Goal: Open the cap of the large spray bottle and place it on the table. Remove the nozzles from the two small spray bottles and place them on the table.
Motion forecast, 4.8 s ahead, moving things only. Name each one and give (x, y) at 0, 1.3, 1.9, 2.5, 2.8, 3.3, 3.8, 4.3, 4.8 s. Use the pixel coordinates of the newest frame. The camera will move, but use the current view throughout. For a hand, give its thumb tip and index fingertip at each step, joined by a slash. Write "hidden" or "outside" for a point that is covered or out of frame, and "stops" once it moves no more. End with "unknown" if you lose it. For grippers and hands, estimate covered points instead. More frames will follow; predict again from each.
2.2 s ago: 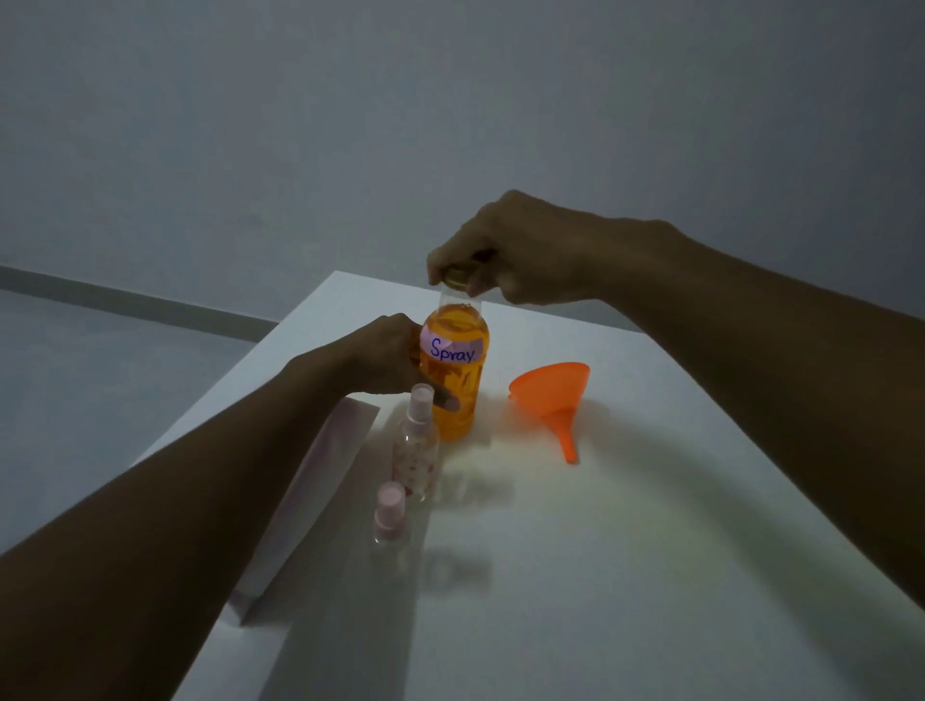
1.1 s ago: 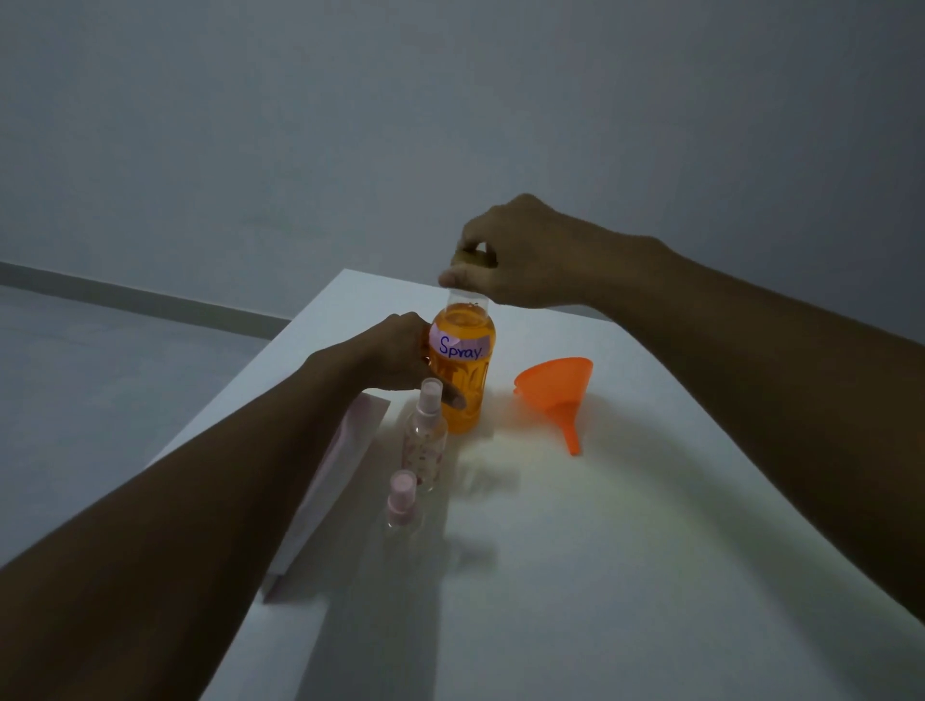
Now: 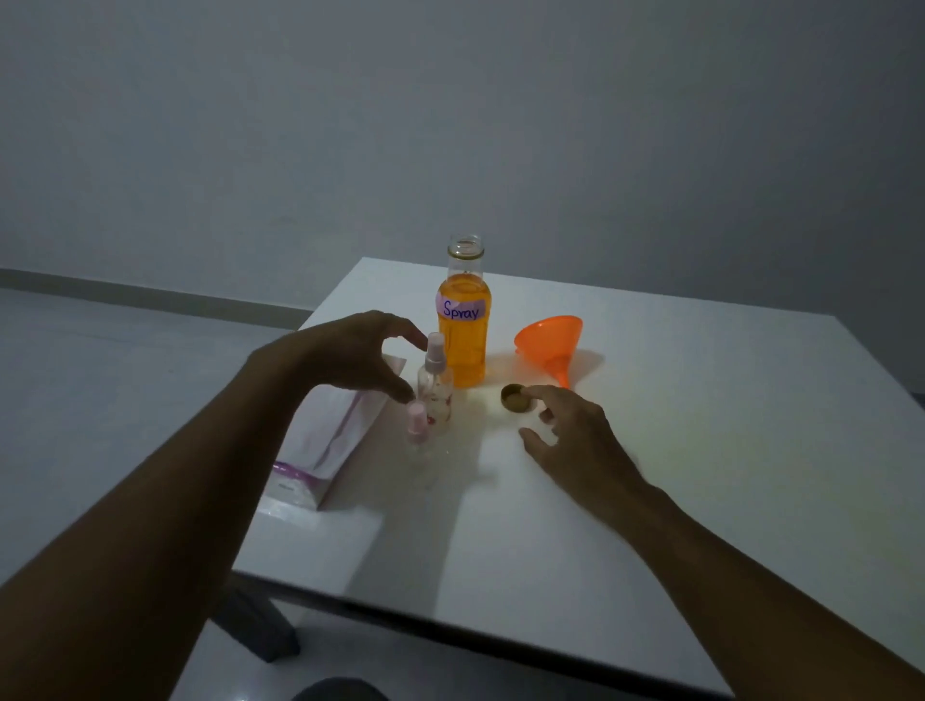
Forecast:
small bottle with red pattern: (435, 396) (645, 446) (648, 462) (661, 467) (671, 468) (708, 464) (906, 497) (907, 503) (905, 508)
pale pink nozzle with long tube: (435, 350) (713, 425) (730, 457) (747, 473) (759, 469) (879, 477) outside outside outside
left hand: (415, 390)/(430, 346) (691, 476)/(668, 396) (681, 463)/(677, 436) (695, 495)/(681, 446) (709, 497)/(696, 445) (736, 496)/(710, 428) outside/(910, 464) outside/(899, 485) (740, 534)/(726, 476)
right hand: (527, 431)/(528, 394) (726, 442)/(718, 417) (705, 457)/(695, 443) (724, 464)/(709, 442) (732, 460)/(719, 455) (859, 489)/(847, 452) outside outside (859, 620)/(849, 610)

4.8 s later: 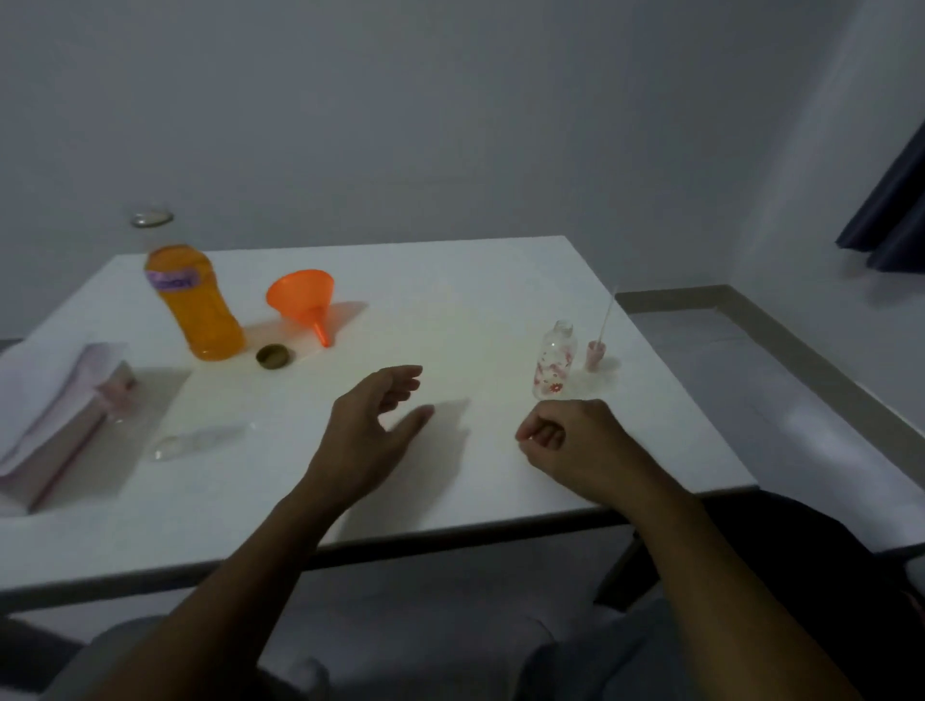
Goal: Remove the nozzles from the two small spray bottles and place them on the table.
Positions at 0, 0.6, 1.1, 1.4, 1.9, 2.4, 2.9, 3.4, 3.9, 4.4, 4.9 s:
small plain clear bottle: (147, 434) (147, 434) (309, 378) (365, 377) (364, 380) (356, 384) (369, 378) (373, 385) (376, 392) (363, 366) (397, 385)
pink nozzle with short tube: (116, 399) (116, 399) (344, 362) (392, 370) (399, 371) (389, 360) (408, 364) (419, 370) (434, 370) (442, 345) (442, 357)
left hand: (418, 408)/(408, 368) (157, 417)/(99, 403) (337, 393)/(325, 356) (382, 389)/(365, 357) (365, 364)/(365, 373) (338, 340)/(359, 370) (372, 372)/(381, 368) (374, 384)/(383, 371) (376, 398)/(383, 365) (382, 390)/(365, 362) (415, 408)/(398, 369)
right hand: (516, 446)/(511, 441) (369, 436)/(361, 399) (351, 363)/(363, 344) (393, 360)/(397, 369) (404, 360)/(398, 365) (386, 369)/(382, 334) (403, 353)/(407, 340) (408, 390)/(406, 357) (419, 394)/(417, 371) (436, 352)/(442, 339) (442, 354)/(443, 353)

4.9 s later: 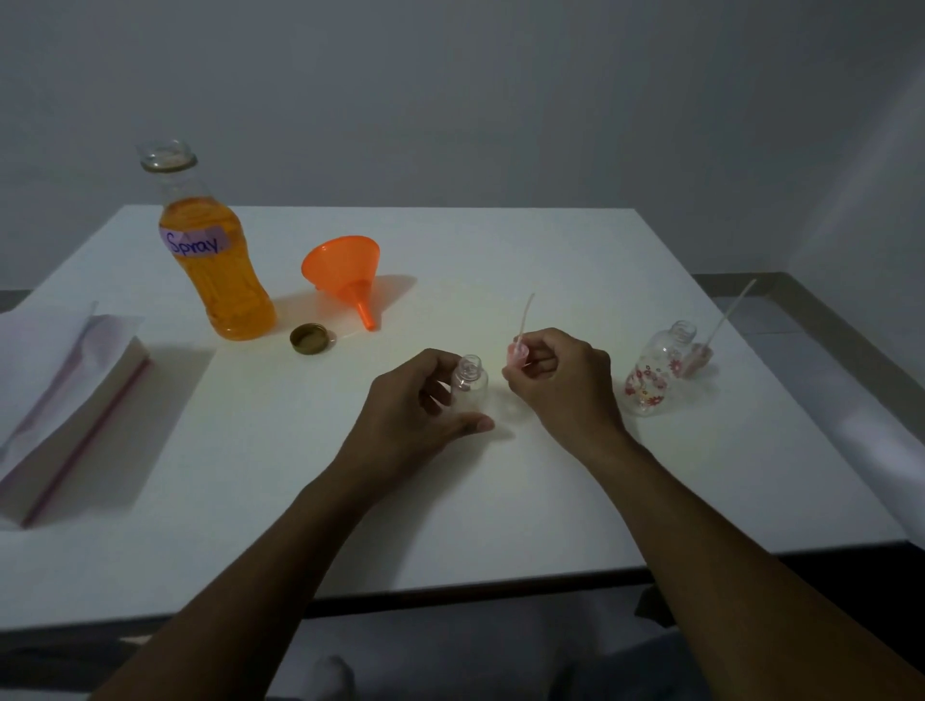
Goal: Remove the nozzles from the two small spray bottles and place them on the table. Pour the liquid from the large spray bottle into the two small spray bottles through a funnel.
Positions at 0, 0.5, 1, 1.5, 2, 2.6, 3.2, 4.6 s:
large glass bottle labeled Spray: (210, 254) (210, 254) (210, 254) (210, 254) (208, 258) (208, 311) (285, 333) (314, 322)
orange plastic funnel: (344, 270) (344, 270) (344, 270) (334, 270) (355, 258) (463, 225) (490, 278) (480, 305)
left hand: (493, 422)/(470, 370) (461, 443)/(444, 362) (246, 328)/(223, 301) (228, 274)/(159, 253) (242, 278)/(194, 255) (252, 335)/(198, 291) (326, 354)/(273, 301) (346, 358)/(310, 271)
right hand: (517, 351)/(517, 350) (537, 389)/(543, 341) (430, 487)/(406, 476) (307, 282)/(364, 237) (291, 247)/(380, 217) (422, 259)/(483, 182) (469, 316)/(521, 229) (452, 342)/(518, 239)

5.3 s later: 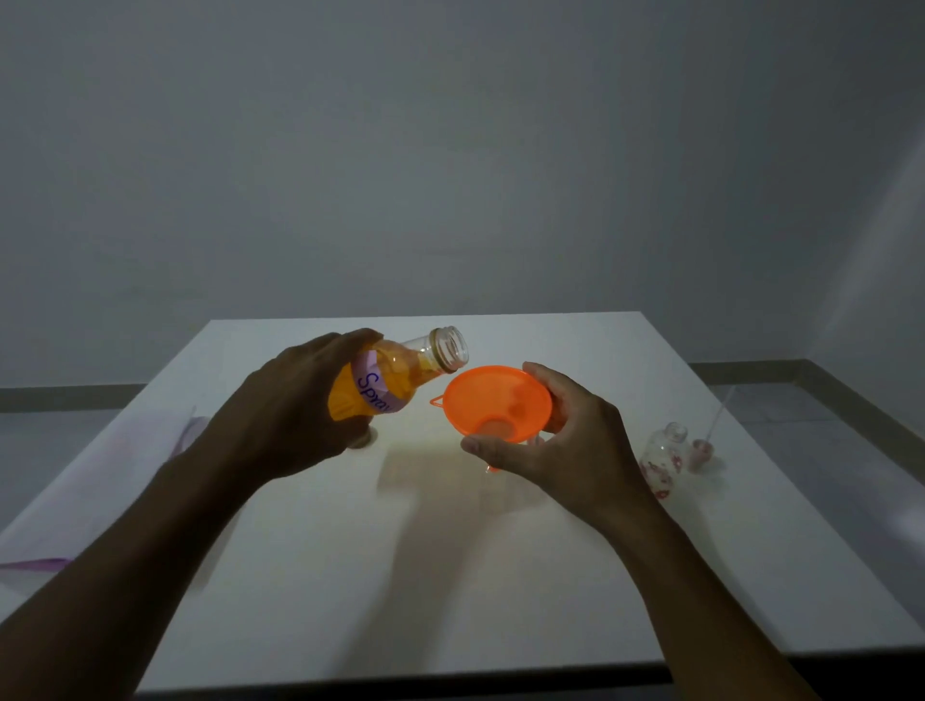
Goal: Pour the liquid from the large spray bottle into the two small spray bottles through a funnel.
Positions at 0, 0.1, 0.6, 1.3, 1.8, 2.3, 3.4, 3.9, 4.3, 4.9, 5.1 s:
large glass bottle labeled Spray: (369, 383) (371, 377) (376, 371) (376, 370) (377, 369) (378, 369) (376, 372) (377, 376) (381, 378) (387, 360) (437, 354)
orange plastic funnel: (496, 409) (496, 408) (498, 406) (495, 408) (494, 405) (495, 404) (492, 406) (492, 403) (495, 397) (543, 358) (637, 331)
left hand: (370, 428)/(376, 334) (370, 420)/(380, 329) (367, 407)/(390, 323) (363, 405)/(391, 322) (362, 401)/(391, 320) (365, 401)/(391, 322) (361, 402)/(390, 323) (368, 408)/(385, 323) (378, 415)/(383, 326) (392, 398)/(381, 314) (439, 394)/(432, 308)
right hand: (474, 444)/(523, 357) (471, 443)/(524, 356) (473, 438)/(527, 353) (471, 441)/(515, 361) (474, 438)/(515, 358) (474, 438)/(524, 353) (472, 437)/(522, 353) (473, 435)/(521, 350) (477, 425)/(525, 345) (534, 369)/(567, 327) (632, 338)/(660, 322)

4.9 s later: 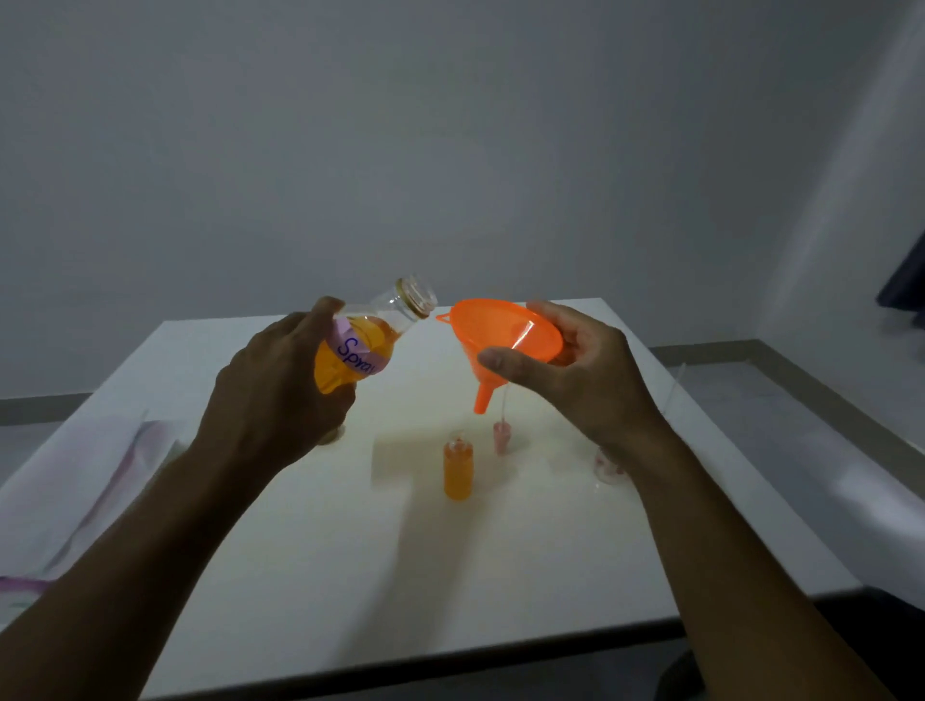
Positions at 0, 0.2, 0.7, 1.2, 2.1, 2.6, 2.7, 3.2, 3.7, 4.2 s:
large glass bottle labeled Spray: (347, 351) (397, 343) (516, 338) (527, 326) stops
orange plastic funnel: (500, 343) (589, 313) (678, 339) (666, 341) (649, 358) stops
left hand: (354, 390)/(338, 305) (401, 383)/(390, 297) (516, 375)/(511, 291) (520, 361)/(522, 279) (513, 348)/(547, 278) stops
right hand: (490, 352)/(524, 312) (582, 318)/(611, 304) (661, 345)/(689, 322) (654, 349)/(686, 314) (631, 376)/(667, 323) stops

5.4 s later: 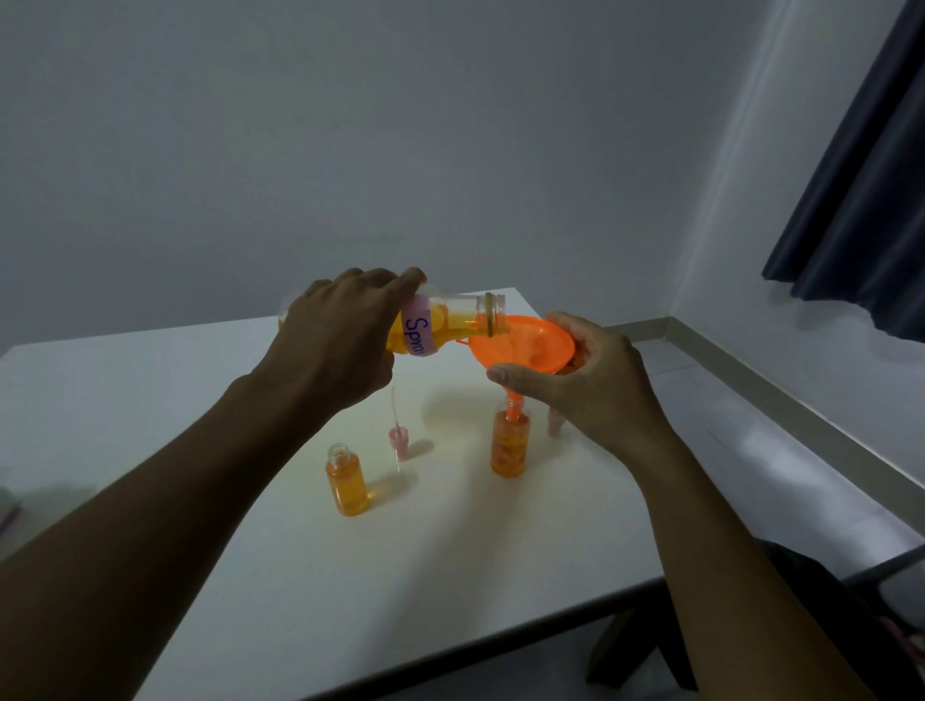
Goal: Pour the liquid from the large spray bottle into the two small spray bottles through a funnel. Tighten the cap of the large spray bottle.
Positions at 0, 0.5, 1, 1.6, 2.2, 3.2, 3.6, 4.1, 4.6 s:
large glass bottle labeled Spray: (403, 324) (405, 327) (403, 325) (408, 325) (387, 319) (55, 386) (36, 403) (71, 410) (78, 410)
orange plastic funnel: (522, 351) (522, 350) (522, 351) (522, 344) (526, 333) (205, 323) (206, 387) (201, 388) (198, 392)
left hand: (385, 348)/(416, 269) (389, 351)/(415, 274) (388, 343)/(419, 267) (394, 358)/(419, 285) (389, 362)/(390, 288) (100, 391)/(31, 344) (80, 400)/outside (112, 403)/(29, 379) (119, 426)/(45, 398)
right hand: (502, 367)/(549, 307) (502, 368)/(549, 306) (498, 369)/(545, 310) (499, 361)/(546, 306) (509, 343)/(567, 276) (180, 301)/(232, 306) (158, 371)/(240, 351) (155, 404)/(235, 345) (198, 386)/(245, 354)

